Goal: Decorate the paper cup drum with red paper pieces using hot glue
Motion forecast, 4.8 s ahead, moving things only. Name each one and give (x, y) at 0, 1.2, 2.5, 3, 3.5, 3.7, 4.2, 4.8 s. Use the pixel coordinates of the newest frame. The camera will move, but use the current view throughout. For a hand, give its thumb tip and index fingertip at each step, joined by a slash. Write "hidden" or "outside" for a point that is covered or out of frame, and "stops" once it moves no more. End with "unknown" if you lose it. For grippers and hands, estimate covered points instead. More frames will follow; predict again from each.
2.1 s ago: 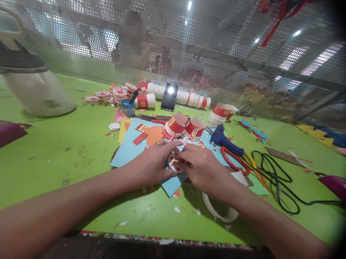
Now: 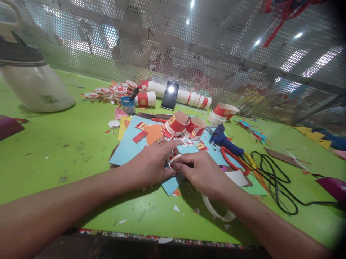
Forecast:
left hand: (176, 169)/(184, 145) (176, 170)/(182, 147) (176, 169)/(182, 152) (176, 170)/(182, 152) (177, 170)/(183, 149) (176, 170)/(183, 149) (177, 171)/(184, 147) (176, 170)/(182, 150)
right hand: (176, 164)/(171, 175) (177, 168)/(171, 179) (180, 165)/(174, 172) (181, 166)/(173, 171) (180, 167)/(175, 173) (180, 166)/(175, 172) (190, 166)/(183, 173) (185, 173)/(178, 181)

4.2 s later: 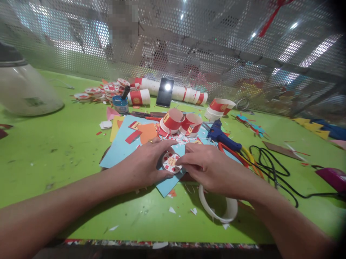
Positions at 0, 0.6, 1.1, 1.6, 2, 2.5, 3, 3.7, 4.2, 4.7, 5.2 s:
right hand: (186, 165)/(179, 172) (180, 173)/(173, 181) (175, 171)/(169, 184) (175, 171)/(169, 183) (178, 169)/(166, 176) (182, 173)/(168, 175) (183, 176)/(171, 177) (188, 174)/(172, 175) (181, 165)/(184, 172) (176, 168)/(178, 172) (177, 168)/(183, 175)

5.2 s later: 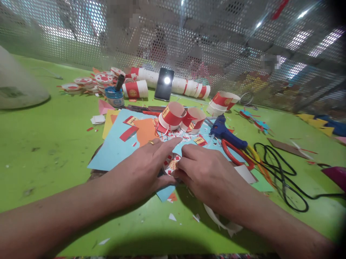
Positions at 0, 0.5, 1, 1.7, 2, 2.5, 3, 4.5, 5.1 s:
round paper cup drum with red decorations: (171, 165) (172, 167) (172, 165) (172, 165) (170, 165) (169, 164) (169, 164) (175, 140) (167, 143)
small red and yellow paper piece: (174, 165) (174, 167) (174, 165) (173, 166) hidden hidden hidden (175, 139) (167, 143)
left hand: (174, 176)/(182, 142) (175, 178)/(183, 144) (173, 177)/(181, 143) (175, 177)/(181, 144) (172, 175)/(182, 146) (171, 173)/(182, 143) (171, 175)/(182, 143) (179, 154)/(177, 126) (171, 156)/(171, 128)
right hand: (177, 169)/(184, 176) (178, 169)/(183, 174) (177, 169)/(182, 177) (178, 171)/(182, 179) (176, 172)/(174, 180) (171, 171)/(167, 179) (174, 172)/(171, 183) (184, 145)/(188, 152) (197, 144)/(199, 162)

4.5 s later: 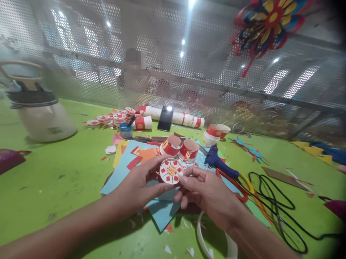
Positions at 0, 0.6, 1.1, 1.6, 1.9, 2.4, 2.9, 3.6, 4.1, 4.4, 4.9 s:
round paper cup drum with red decorations: (171, 171) (166, 173) (171, 188) (171, 184) (170, 185) (166, 188) (166, 189) (164, 192) stops
small red and yellow paper piece: (171, 170) (166, 173) (171, 187) (171, 184) (170, 185) (168, 186) (167, 187) (167, 190) stops
left hand: (174, 184)/(173, 158) (168, 185)/(169, 159) (174, 205)/(180, 173) (175, 202)/(183, 167) (173, 181)/(177, 172) (173, 182)/(175, 179) (173, 180)/(173, 180) (177, 180)/(173, 188) (174, 182)/(174, 185) (174, 182)/(174, 187) (172, 184)/(178, 184)
right hand: (177, 177)/(182, 182) (186, 177)/(190, 191) (178, 179)/(174, 174) (178, 178)/(175, 169) (175, 179)/(172, 171) (172, 184)/(166, 174) (173, 185)/(165, 175) (173, 189)/(163, 178) (173, 188)/(164, 177) stops

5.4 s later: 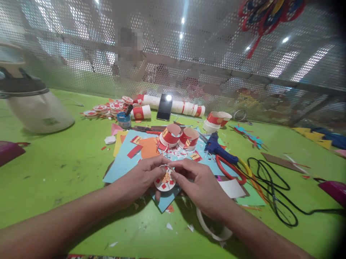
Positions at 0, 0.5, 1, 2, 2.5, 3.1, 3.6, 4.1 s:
round paper cup drum with red decorations: (165, 178) (165, 178) (169, 171) (164, 160) (142, 136) (155, 147) (154, 142) (145, 136)
small red and yellow paper piece: (167, 176) (167, 176) (170, 171) (164, 160) (142, 136) (155, 147) hidden hidden
left hand: (176, 170)/(178, 172) (175, 168)/(174, 172) (169, 188)/(178, 158) (171, 175)/(168, 150) (152, 142)/(141, 127) (163, 157)/(156, 143) (160, 147)/(161, 136) (154, 144)/(154, 128)
right hand: (172, 174)/(165, 168) (172, 173)/(165, 168) (175, 166)/(171, 163) (178, 176)/(178, 185) (191, 153)/(192, 164) (210, 179)/(206, 185) unknown

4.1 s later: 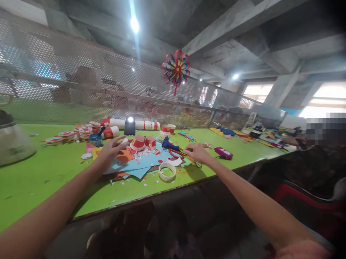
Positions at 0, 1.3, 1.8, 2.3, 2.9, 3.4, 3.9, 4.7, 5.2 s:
round paper cup drum with red decorations: (123, 142) (131, 146) (132, 146) (157, 176) (178, 146) (178, 138) (170, 141) (152, 148) (138, 142)
blue hot glue gun: (170, 145) (170, 143) (197, 129) (196, 132) (209, 132) (213, 132) (209, 132) (187, 135) (176, 132)
white tape roll: (167, 171) (167, 171) (167, 171) (168, 171) (179, 142) (180, 138) hidden hidden hidden
curved white and red cup cutout: (175, 162) (175, 162) (175, 162) (175, 162) (180, 152) (185, 140) hidden hidden hidden
left hand: (130, 143)/(128, 138) (137, 147)/(133, 143) (138, 150)/(133, 143) (161, 180)/(167, 169) (183, 148)/(179, 151) (186, 135)/(185, 137) unknown
right hand: (183, 152)/(183, 149) (173, 149)/(173, 146) (200, 133)/(200, 131) (202, 139)/(200, 139) (209, 141)/(206, 141) (211, 144)/(207, 144) (208, 145)/(204, 146) (186, 141)/(185, 138) (172, 152)/(172, 149)

